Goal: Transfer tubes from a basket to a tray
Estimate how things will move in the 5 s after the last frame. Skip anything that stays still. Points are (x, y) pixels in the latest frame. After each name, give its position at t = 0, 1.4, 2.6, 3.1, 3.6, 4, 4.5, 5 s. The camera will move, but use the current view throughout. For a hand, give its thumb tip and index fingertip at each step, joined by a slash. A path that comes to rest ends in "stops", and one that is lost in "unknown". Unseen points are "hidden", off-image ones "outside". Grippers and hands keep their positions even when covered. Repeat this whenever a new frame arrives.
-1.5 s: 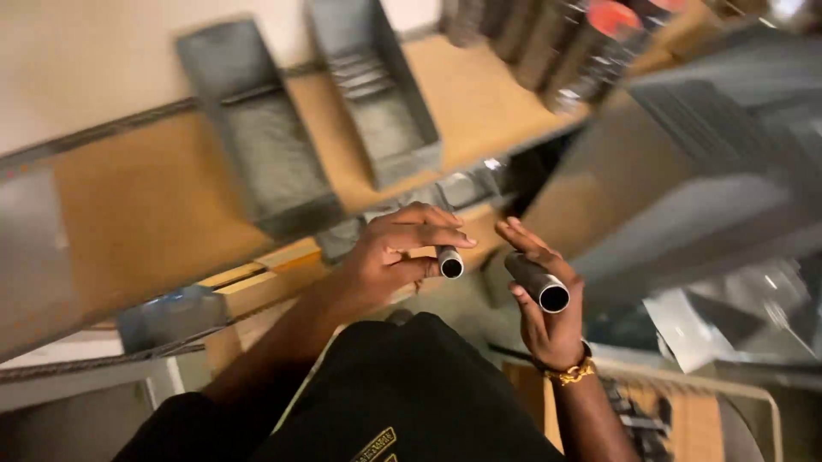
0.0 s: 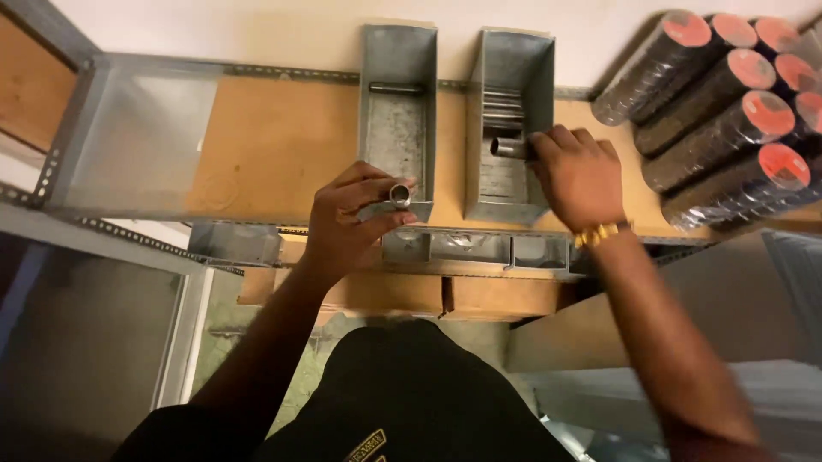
wide dark metal tube: (515, 149) (493, 133) stops
dark metal tube: (399, 196) (406, 138) hidden hidden hidden hidden hidden hidden
left hand: (417, 218)/(410, 183) (407, 157)/(404, 137) (408, 79)/(405, 79) (548, 292)/(558, 273) outside outside outside outside
right hand: (536, 161)/(538, 150) (517, 136)/(519, 116) (509, 232)/(509, 211) (573, 357)/(593, 347) outside outside outside outside

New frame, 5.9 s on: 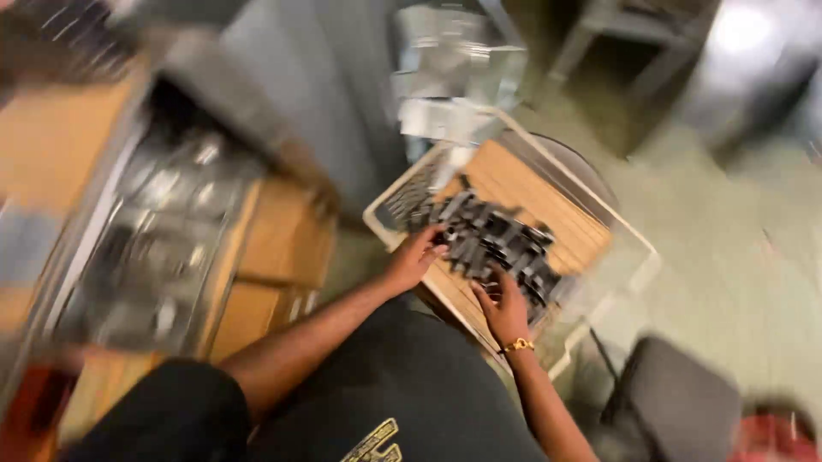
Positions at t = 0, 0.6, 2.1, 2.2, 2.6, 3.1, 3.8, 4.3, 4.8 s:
dark metal tube: (442, 239) (237, 285) hidden hidden hidden hidden hidden hidden hidden
left hand: (443, 249)/(444, 229) (254, 282)/(248, 277) outside outside outside (377, 312)/(379, 300) (453, 260)/(439, 245) (440, 254)/(438, 248) (452, 272)/(448, 268)
right hand: (469, 283)/(487, 274) (377, 295)/(382, 254) (181, 298)/(177, 245) (194, 293)/(194, 240) (264, 302)/(286, 250) (429, 323)/(466, 288) (475, 329)/(502, 321) (457, 331)/(483, 334) (457, 327)/(483, 333)

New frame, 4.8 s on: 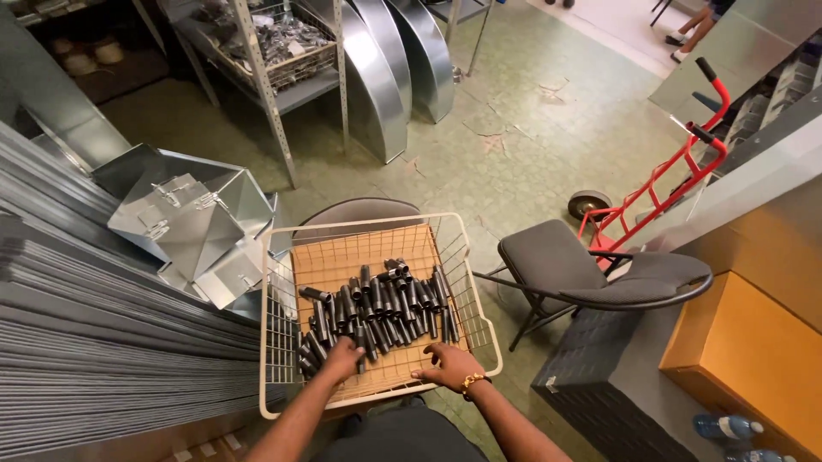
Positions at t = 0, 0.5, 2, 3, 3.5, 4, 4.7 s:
dark metal tube: (358, 357) (370, 347) outside hidden hidden hidden hidden
left hand: (364, 345)/(357, 346) (367, 329)/(371, 330) outside outside outside outside (368, 365)/(358, 370)
right hand: (409, 374)/(427, 355) (403, 376)/(403, 348) outside outside outside (398, 455)/(372, 397) (424, 350)/(431, 330)

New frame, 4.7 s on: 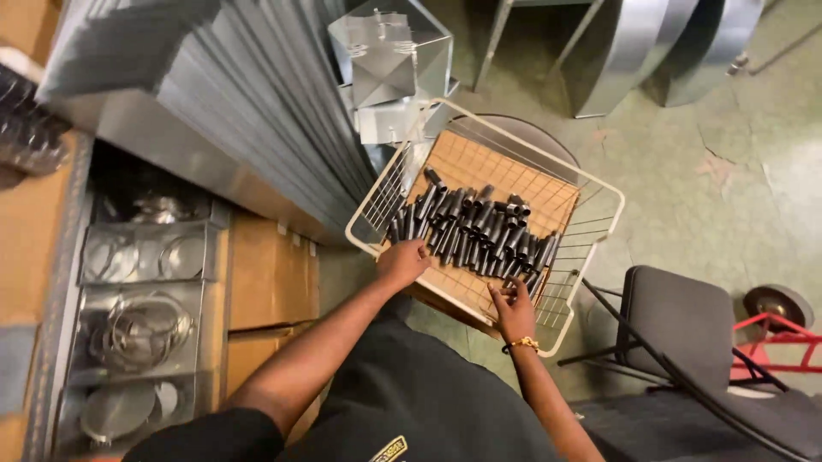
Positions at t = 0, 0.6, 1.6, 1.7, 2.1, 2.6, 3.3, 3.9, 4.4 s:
dark metal tube: hidden hidden (432, 216) (427, 224) (353, 261) (100, 297) outside outside hidden
left hand: (434, 262)/(424, 260) (435, 206)/(420, 203) (431, 214)/(425, 218) (423, 220)/(424, 227) (348, 253)/(357, 257) (120, 288)/(111, 278) outside (60, 299)/(28, 305) (412, 264)/(397, 250)
right hand: (486, 286)/(504, 277) (482, 285)/(503, 286) (484, 285)/(500, 276) (480, 283)/(496, 272) (419, 283)/(434, 259) (330, 279)/(336, 254) (171, 295)/(166, 268) (319, 304)/(304, 301) (415, 380)/(413, 369)

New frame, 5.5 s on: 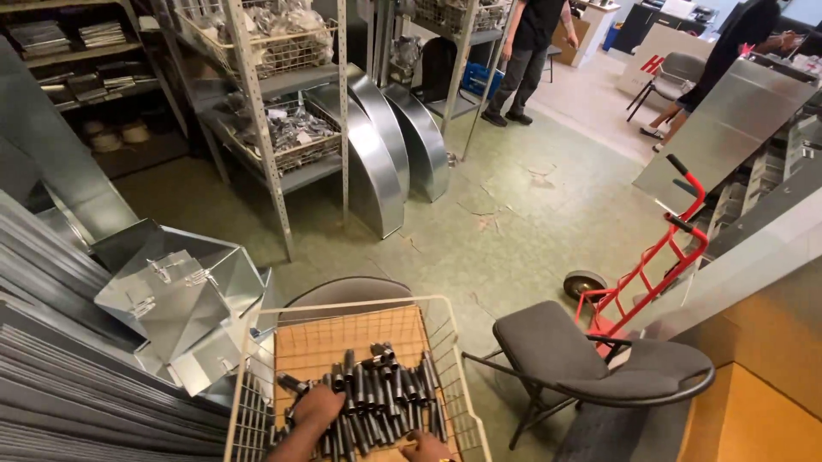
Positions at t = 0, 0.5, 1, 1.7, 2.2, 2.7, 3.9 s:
dark metal tube: hidden (365, 427) (401, 420) outside hidden hidden hidden
left hand: (346, 391)/(327, 400) (365, 399)/(346, 398) (415, 447)/(404, 434) outside unknown
right hand: (399, 445)/(406, 443) (388, 391)/(381, 404) (414, 408)/(407, 403) outside outside outside outside/(431, 461)

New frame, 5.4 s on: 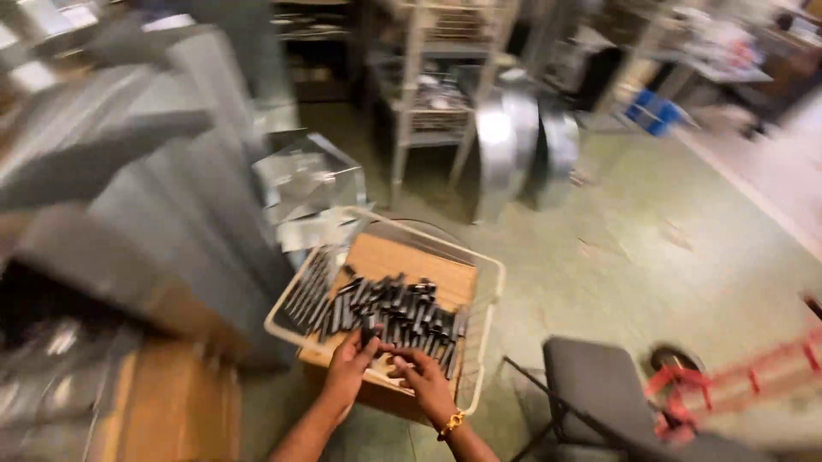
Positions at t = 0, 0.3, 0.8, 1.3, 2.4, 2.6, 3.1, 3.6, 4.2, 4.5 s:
dark metal tube: (369, 334) (280, 388) outside outside hidden hidden hidden hidden hidden hidden
dark metal tube: hidden hidden hidden hidden hidden hidden hidden hidden (353, 321) (333, 335)
left hand: (377, 339)/(381, 325) (279, 375)/(279, 381) outside outside outside (328, 434)/(314, 432) (370, 337)/(359, 345) (362, 321)/(341, 319) (357, 313)/(356, 315) (344, 319)/(347, 317)
right hand: (396, 361)/(387, 354) (379, 361)/(370, 355) (252, 396)/(244, 387) (165, 409)/(158, 400) (346, 385)/(342, 374) (407, 381)/(401, 371) (430, 371)/(427, 368) (420, 355)/(418, 354) (400, 326)/(399, 321) (366, 315)/(365, 303)

